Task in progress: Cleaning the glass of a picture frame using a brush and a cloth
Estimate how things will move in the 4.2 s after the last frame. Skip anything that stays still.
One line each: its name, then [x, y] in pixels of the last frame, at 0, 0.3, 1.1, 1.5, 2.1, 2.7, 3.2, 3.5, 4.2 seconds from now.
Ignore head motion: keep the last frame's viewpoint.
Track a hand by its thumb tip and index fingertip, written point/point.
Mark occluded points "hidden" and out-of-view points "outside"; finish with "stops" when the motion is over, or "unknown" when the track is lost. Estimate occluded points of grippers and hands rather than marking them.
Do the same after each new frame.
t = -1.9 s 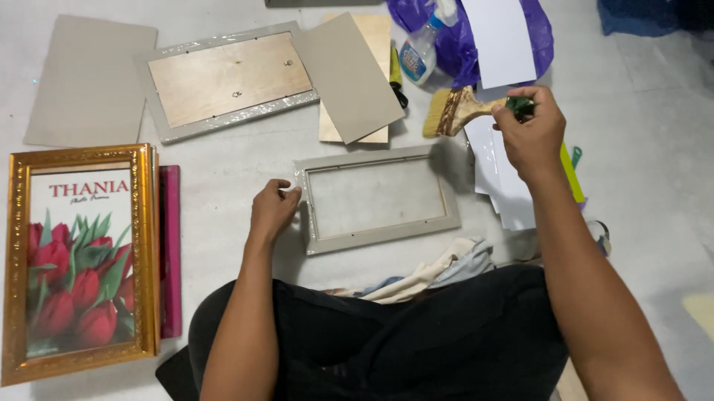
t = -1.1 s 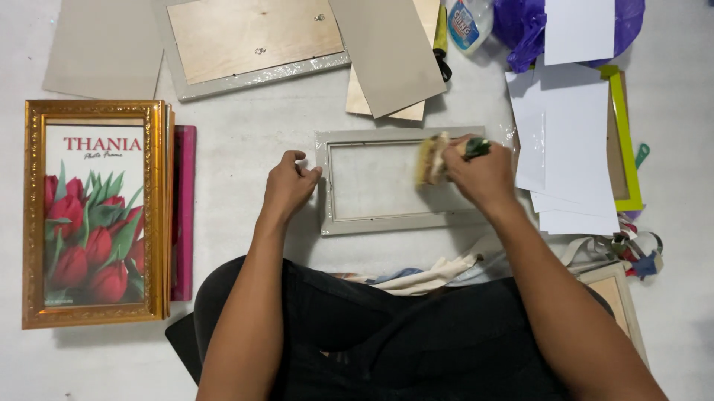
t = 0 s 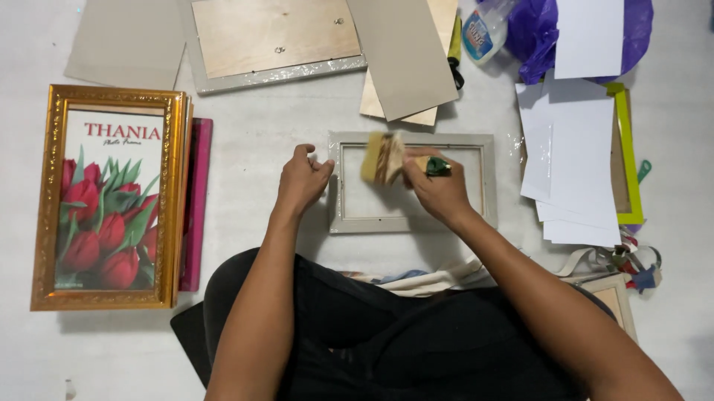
wide wooden paintbrush with green tip: [397, 162] [397, 159] [428, 188] [479, 190] [486, 165] [374, 167] [362, 132] [365, 135] [366, 137]
left hand: [332, 166]/[312, 154] [329, 166]/[309, 155] [328, 169]/[308, 158] [329, 170]/[311, 162] [330, 170]/[311, 161] [340, 149]/[338, 159] [317, 130]/[325, 132] [320, 129]/[328, 131] [332, 122]/[321, 129]
right hand: [402, 165]/[400, 158] [404, 162]/[400, 162] [439, 180]/[437, 179] [486, 175]/[492, 186] [493, 147]/[503, 160] [406, 187]/[396, 158] [469, 158]/[472, 150] [461, 158]/[468, 148] [462, 155]/[466, 149]

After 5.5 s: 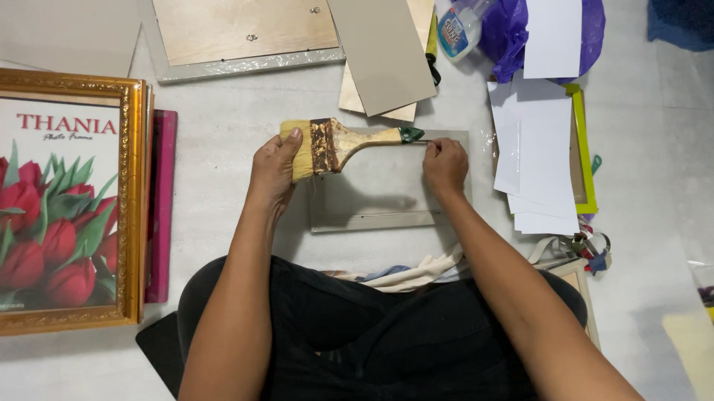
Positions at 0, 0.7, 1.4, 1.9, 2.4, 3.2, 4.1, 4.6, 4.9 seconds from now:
right hand: [430, 147]/[432, 149] [431, 146]/[430, 151] [431, 147]/[430, 151] [440, 137]/[438, 139] [437, 136]/[432, 134] [432, 141]/[433, 134] [433, 145]/[426, 140] [455, 120]/[460, 108] [430, 108]/[379, 118]

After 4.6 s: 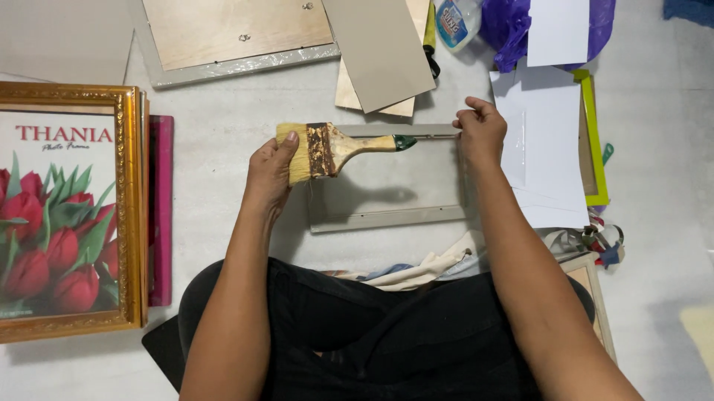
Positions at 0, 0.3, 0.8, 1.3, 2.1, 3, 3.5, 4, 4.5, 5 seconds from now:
wide wooden paintbrush with green tip: [337, 147] [345, 144] [460, 187] [345, 204] [415, 180] [250, 106] stops
left hand: [293, 133]/[299, 141] [298, 131]/[303, 139] [318, 147]/[302, 142] [315, 148]/[300, 144] [308, 151]/[290, 147] [312, 177]/[306, 181] [308, 167]/[297, 174] [290, 174]/[276, 178] [289, 171]/[276, 177] [282, 164]/[271, 166]
right hand: [462, 115]/[467, 102] [430, 105]/[379, 115] [456, 178]/[464, 184] [355, 193]/[351, 205] [428, 170]/[422, 173] [281, 87]/[275, 94] [446, 110]/[429, 106] [439, 167]/[436, 157] [419, 172]/[420, 165] [419, 179]/[419, 170]

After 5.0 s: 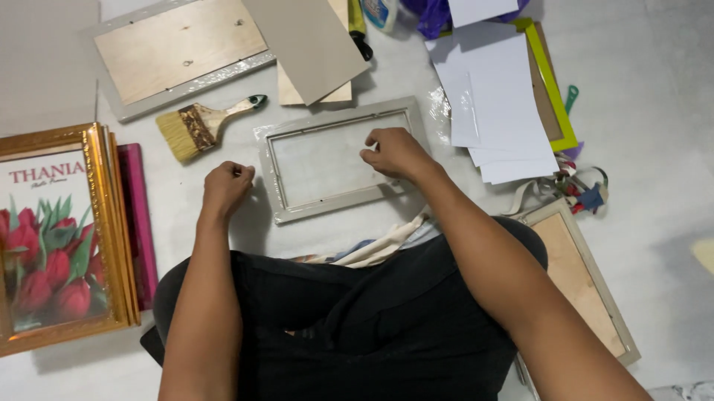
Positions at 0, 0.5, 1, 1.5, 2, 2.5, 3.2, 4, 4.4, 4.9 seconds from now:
yellow-green cloth with black edging: [358, 25] [358, 25] [358, 25] [358, 25] [358, 25] [358, 25] [360, 3] outside [312, 156] [308, 215]
left hand: [249, 170]/[245, 175] [210, 161]/[201, 154] [131, 332]/[121, 327] [160, 360]/[147, 347] [147, 343]/[127, 336] [289, 238]/[264, 208] [370, 39]/[366, 32] outside [299, 100]/[296, 72] [256, 164]/[250, 146]
right hand: [365, 157]/[371, 150] [366, 162]/[372, 152] [364, 169]/[371, 159] [366, 168]/[373, 158] [368, 169]/[375, 160] [359, 173]/[361, 162] [345, 167]/[349, 155] [347, 153]/[354, 141] [346, 152]/[342, 137] [331, 249]/[338, 246]

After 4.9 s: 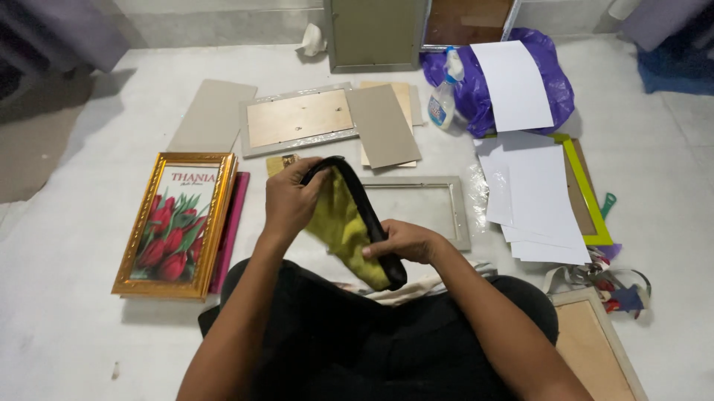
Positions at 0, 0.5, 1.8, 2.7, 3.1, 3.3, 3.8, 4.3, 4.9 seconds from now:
yellow-green cloth with black edging: [349, 221] [383, 228] [358, 243] [350, 238] [372, 247] [376, 255] [374, 253] [372, 247] [401, 228]
left hand: [325, 172]/[325, 162] [364, 279]/[352, 257] [338, 247]/[330, 254] [347, 231]/[346, 233] [351, 232]/[339, 203] [363, 240]/[358, 223] [363, 237]/[355, 228] [358, 225]/[359, 230] [329, 174]/[316, 168]
right hand: [360, 257]/[367, 257] [385, 226]/[375, 230] [399, 232]/[386, 227] [348, 285]/[344, 219] [376, 247]/[360, 226] [368, 245]/[366, 208] [366, 245]/[357, 238] [362, 246]/[357, 224] [405, 237]/[399, 220]

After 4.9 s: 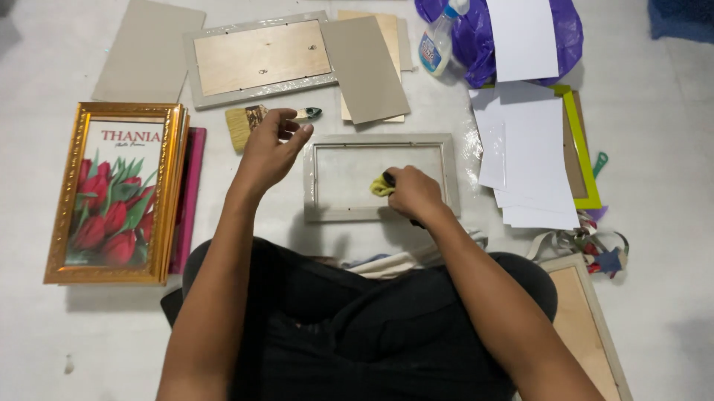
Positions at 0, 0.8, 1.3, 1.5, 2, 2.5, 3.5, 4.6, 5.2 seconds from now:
yellow-green cloth with black edging: [386, 185] [358, 183] [348, 206] [347, 174] [352, 194] [354, 159] [360, 168] [396, 180] [397, 166]
left hand: [312, 127]/[294, 117] [333, 171]/[319, 159] [336, 174]/[325, 160] [331, 170]/[326, 162] [336, 169]/[328, 158] [340, 167]/[330, 159] [343, 182]/[327, 163] [375, 184]/[379, 167] [376, 196]/[373, 168]
right hand: [395, 199]/[387, 179] [363, 178]/[351, 167] [359, 212]/[343, 193] [356, 176]/[345, 161] [359, 191]/[349, 181] [361, 164]/[352, 148] [369, 168]/[358, 156] [409, 187]/[399, 172] [409, 168]/[402, 159]

